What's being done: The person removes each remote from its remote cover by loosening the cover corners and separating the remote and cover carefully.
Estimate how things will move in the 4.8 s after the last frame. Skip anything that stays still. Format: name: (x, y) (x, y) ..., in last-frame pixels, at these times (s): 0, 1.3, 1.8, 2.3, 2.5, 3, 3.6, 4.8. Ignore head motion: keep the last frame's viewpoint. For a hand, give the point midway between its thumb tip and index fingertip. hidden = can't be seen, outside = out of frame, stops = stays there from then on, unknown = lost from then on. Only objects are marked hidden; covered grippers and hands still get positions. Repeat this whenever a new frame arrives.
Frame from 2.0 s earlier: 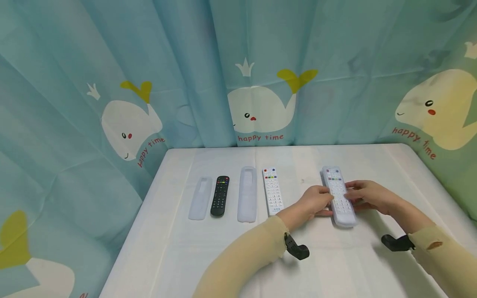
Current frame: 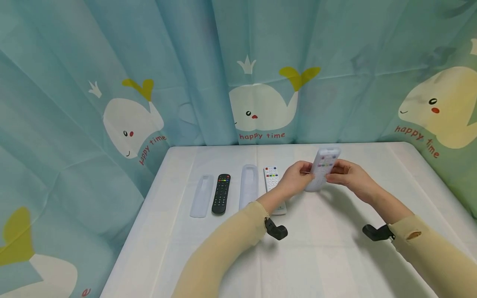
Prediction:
white remote control: (322, 169) (332, 200) (322, 194) (319, 182) (319, 176) (320, 174) (322, 174) (323, 177)
translucent silicone remote cover: (321, 171) (332, 201) (322, 196) (319, 184) (319, 178) stops
left hand: (315, 171) (324, 200) (317, 194) (313, 180) (314, 175) (315, 170) (322, 156) (323, 160)
right hand: (326, 171) (332, 195) (328, 182) (326, 173) (326, 170) (326, 170) (333, 153) (332, 155)

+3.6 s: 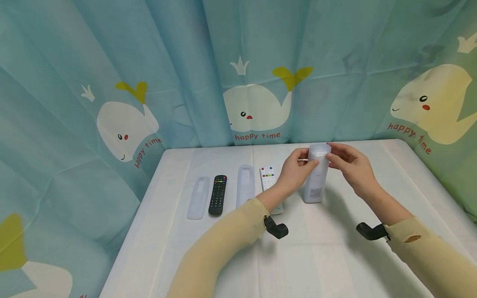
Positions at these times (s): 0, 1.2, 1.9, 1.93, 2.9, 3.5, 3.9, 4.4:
translucent silicone remote cover: (316, 175) (317, 178) (316, 177) (316, 177) (316, 180) (316, 181) (316, 182) (315, 186)
left hand: (316, 155) (317, 158) (316, 157) (316, 156) (310, 159) (309, 162) (308, 168) (307, 173)
right hand: (327, 152) (326, 153) (326, 154) (326, 154) (327, 154) (329, 159) (329, 167) (326, 174)

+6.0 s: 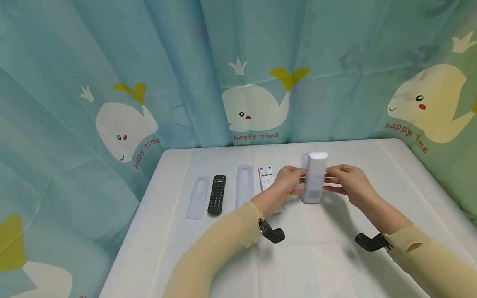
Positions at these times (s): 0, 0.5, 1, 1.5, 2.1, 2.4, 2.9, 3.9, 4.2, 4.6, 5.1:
white remote control: (315, 176) (314, 176) (315, 176) (311, 173) (314, 172) (313, 171) (313, 172) (314, 172) (313, 168) (310, 164) (309, 168)
translucent silicone remote cover: (314, 184) (313, 185) (312, 189) (311, 187) (312, 187) (312, 187) (312, 187) (312, 188) (314, 191) (313, 193) (316, 197)
left hand: (305, 170) (302, 176) (302, 184) (300, 183) (300, 184) (302, 181) (302, 178) (302, 183) (316, 182) (317, 179) (318, 188)
right hand: (326, 171) (324, 175) (322, 190) (329, 158) (315, 152) (314, 151) (315, 154) (316, 153) (313, 151) (310, 150) (309, 151)

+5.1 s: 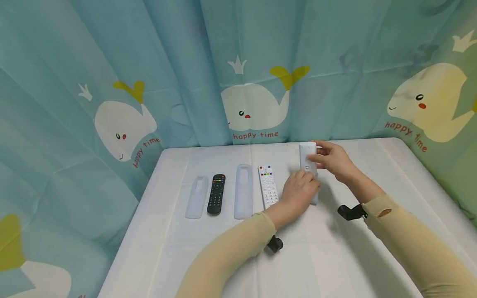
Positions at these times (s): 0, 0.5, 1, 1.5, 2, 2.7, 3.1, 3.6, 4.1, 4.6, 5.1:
translucent silicone remote cover: (315, 196) (309, 188) (310, 188) (311, 188) (309, 187) (308, 188) (311, 190) (311, 197) (311, 200) (309, 189) (307, 186)
left hand: (317, 188) (298, 180) (298, 183) (300, 182) (299, 178) (296, 187) (308, 182) (313, 184) (319, 188) (303, 183) (297, 187)

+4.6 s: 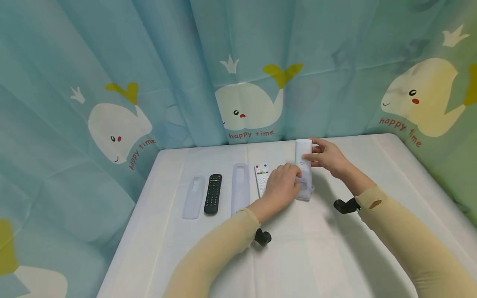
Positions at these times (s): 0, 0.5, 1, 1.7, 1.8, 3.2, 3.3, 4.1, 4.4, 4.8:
white remote control: (304, 167) (304, 168) (305, 168) (308, 157) (309, 155) (315, 152) (315, 153) (309, 157) (305, 159) (305, 165)
translucent silicone remote cover: (305, 187) (302, 184) (303, 185) (304, 176) (304, 175) (308, 176) (308, 177) (304, 179) (302, 183) (304, 188)
left hand: (298, 181) (293, 185) (291, 190) (293, 177) (292, 176) (300, 186) (300, 185) (300, 183) (304, 187) (305, 189)
right hand: (306, 147) (305, 149) (307, 149) (313, 135) (314, 133) (323, 130) (322, 130) (316, 134) (309, 136) (307, 143)

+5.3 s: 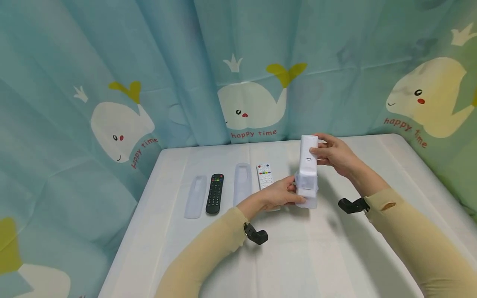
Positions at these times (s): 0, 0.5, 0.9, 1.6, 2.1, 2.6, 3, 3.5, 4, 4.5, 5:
left hand: (307, 191) (306, 190) (306, 188) (307, 189) (305, 191) (307, 189) (308, 191) (306, 189) (302, 182) stops

